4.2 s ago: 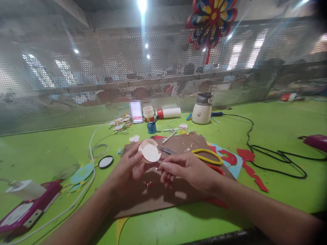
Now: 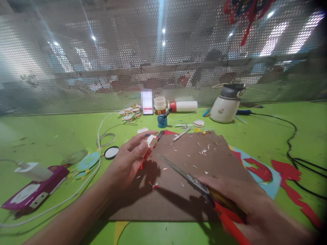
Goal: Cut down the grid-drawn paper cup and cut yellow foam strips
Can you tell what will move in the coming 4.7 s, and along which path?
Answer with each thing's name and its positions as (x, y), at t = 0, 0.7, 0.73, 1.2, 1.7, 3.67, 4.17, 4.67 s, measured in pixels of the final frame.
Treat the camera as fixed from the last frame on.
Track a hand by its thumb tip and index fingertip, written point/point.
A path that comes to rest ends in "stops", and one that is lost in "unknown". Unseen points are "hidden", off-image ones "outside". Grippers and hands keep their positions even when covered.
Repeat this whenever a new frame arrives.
cut-down white and red paper cup: (151, 144) (151, 144) (151, 144) (150, 143) (148, 149) (150, 155) (150, 155) (144, 147)
scissors with red and yellow handles: (207, 192) (209, 192) (209, 192) (211, 190) (211, 195) (212, 197) (211, 196) hidden
left hand: (149, 141)/(157, 134) (150, 148)/(158, 135) (150, 149)/(158, 135) (147, 147)/(151, 136) (142, 143)/(154, 151) (145, 147)/(155, 160) (147, 147)/(154, 160) (137, 142)/(150, 147)
right hand: (213, 208)/(192, 188) (213, 207)/(194, 183) (214, 207)/(194, 183) (213, 203)/(190, 185) (214, 206)/(195, 202) (219, 224)/(203, 214) (215, 219)/(195, 207) unknown

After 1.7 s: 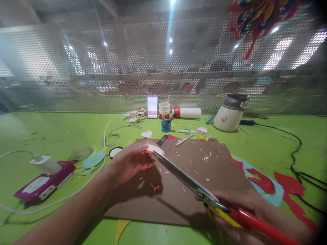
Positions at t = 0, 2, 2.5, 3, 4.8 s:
cut-down white and red paper cup: (154, 151) (155, 156) (156, 157) (150, 148) (152, 165)
left hand: (149, 145)/(160, 154) (152, 149)/(159, 162) (154, 149)/(158, 162) (145, 143)/(156, 149) (147, 158)/(165, 173)
right hand: (215, 213)/(196, 207) (219, 231)/(203, 219) (215, 226)/(195, 212) unknown

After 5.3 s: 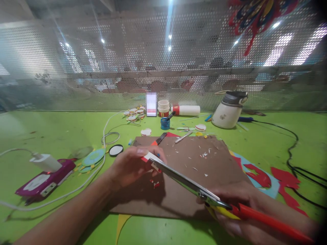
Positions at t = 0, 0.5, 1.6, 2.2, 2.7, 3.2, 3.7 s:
right hand: (225, 226)/(206, 223) (218, 219)/(197, 209) (212, 209)/(200, 212) (213, 217)/(196, 212) (212, 217)/(198, 215) unknown

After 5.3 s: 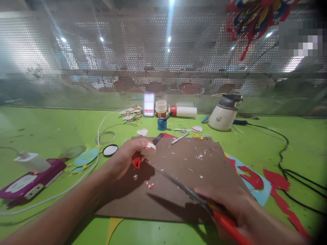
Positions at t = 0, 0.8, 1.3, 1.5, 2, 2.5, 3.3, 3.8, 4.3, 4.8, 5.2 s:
cut-down white and red paper cup: (149, 149) (148, 147) (155, 154) (160, 155) (165, 155) (167, 156) (174, 161) (169, 159) (169, 155) (167, 160) (136, 123)
scissors with red and yellow handles: (203, 202) (199, 173) (200, 172) stops
left hand: (149, 144)/(152, 153) (142, 146)/(155, 142) (152, 164)/(160, 140) (163, 165)/(163, 142) (168, 168)/(166, 140) (171, 180)/(166, 144) (171, 179)/(175, 154) (165, 171)/(168, 146) (160, 165)/(167, 145) (164, 170)/(167, 153) (143, 132)/(139, 125)
right hand: (211, 218)/(195, 220) (207, 181)/(198, 171) (205, 174)/(200, 166) (207, 173)/(199, 166) (189, 176)/(185, 177) (170, 155)/(165, 161) (181, 147)/(175, 147) (177, 181)/(170, 145) (176, 172)/(172, 145) (192, 147)/(186, 140) (174, 171)/(167, 164)

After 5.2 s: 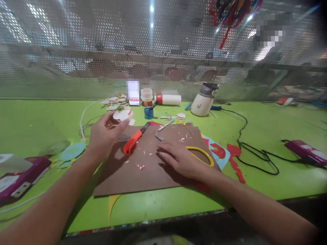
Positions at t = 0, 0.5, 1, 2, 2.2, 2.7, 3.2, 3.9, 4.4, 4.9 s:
cut-down white and red paper cup: (123, 114) (140, 129) (142, 133) (149, 151) (150, 152) (151, 153) (142, 154) (143, 149) (139, 156) (139, 155)
large brown sheet: (155, 157) (155, 157) (155, 157) (155, 157) (155, 157) (155, 157) (155, 157) (155, 157) (166, 148) (167, 148)
left hand: (131, 123)/(126, 116) (146, 137)/(141, 126) (147, 140)/(145, 133) (143, 159)/(153, 151) (148, 161)/(155, 154) (150, 156)/(152, 159) (144, 162)/(145, 159) (147, 151)/(149, 151) (139, 159)/(142, 148) (128, 154)/(135, 158)
right hand: (161, 153)/(155, 148) (141, 166)/(141, 160) (148, 163)/(144, 157) (165, 149)/(163, 153) (162, 152)/(156, 146) (159, 156)/(156, 156) (165, 143)/(163, 145) (162, 184)/(161, 182) (173, 177)/(172, 169) (161, 184)/(162, 184)

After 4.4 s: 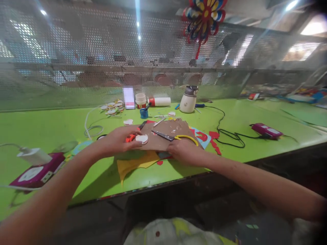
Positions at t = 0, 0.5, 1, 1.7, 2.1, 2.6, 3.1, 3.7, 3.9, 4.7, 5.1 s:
large brown sheet: (161, 137) (162, 138) (164, 138) (163, 137) (162, 136) (156, 147) stops
yellow foam sheet: (137, 162) (137, 162) (134, 164) (135, 163) (137, 170) (150, 130) (157, 122) (151, 127) (152, 128) stops
left hand: (141, 142)/(143, 137) (131, 142)/(137, 147) (131, 140)/(134, 145) (130, 139)/(135, 142) (130, 140)/(135, 142) (130, 154)/(136, 153) (154, 121)/(157, 123) (158, 133)/(160, 127) (151, 132)/(154, 125) (150, 132)/(152, 129) (147, 133)/(148, 129)
right hand: (169, 158)/(168, 153) (160, 162)/(161, 162) (150, 168)/(150, 165) (148, 166)/(147, 160) (144, 160)/(144, 155) (152, 134)/(153, 133) (156, 126)/(156, 120) (156, 133)/(158, 134) (158, 127)/(158, 130) (161, 130)/(159, 123) (163, 126)/(161, 128)

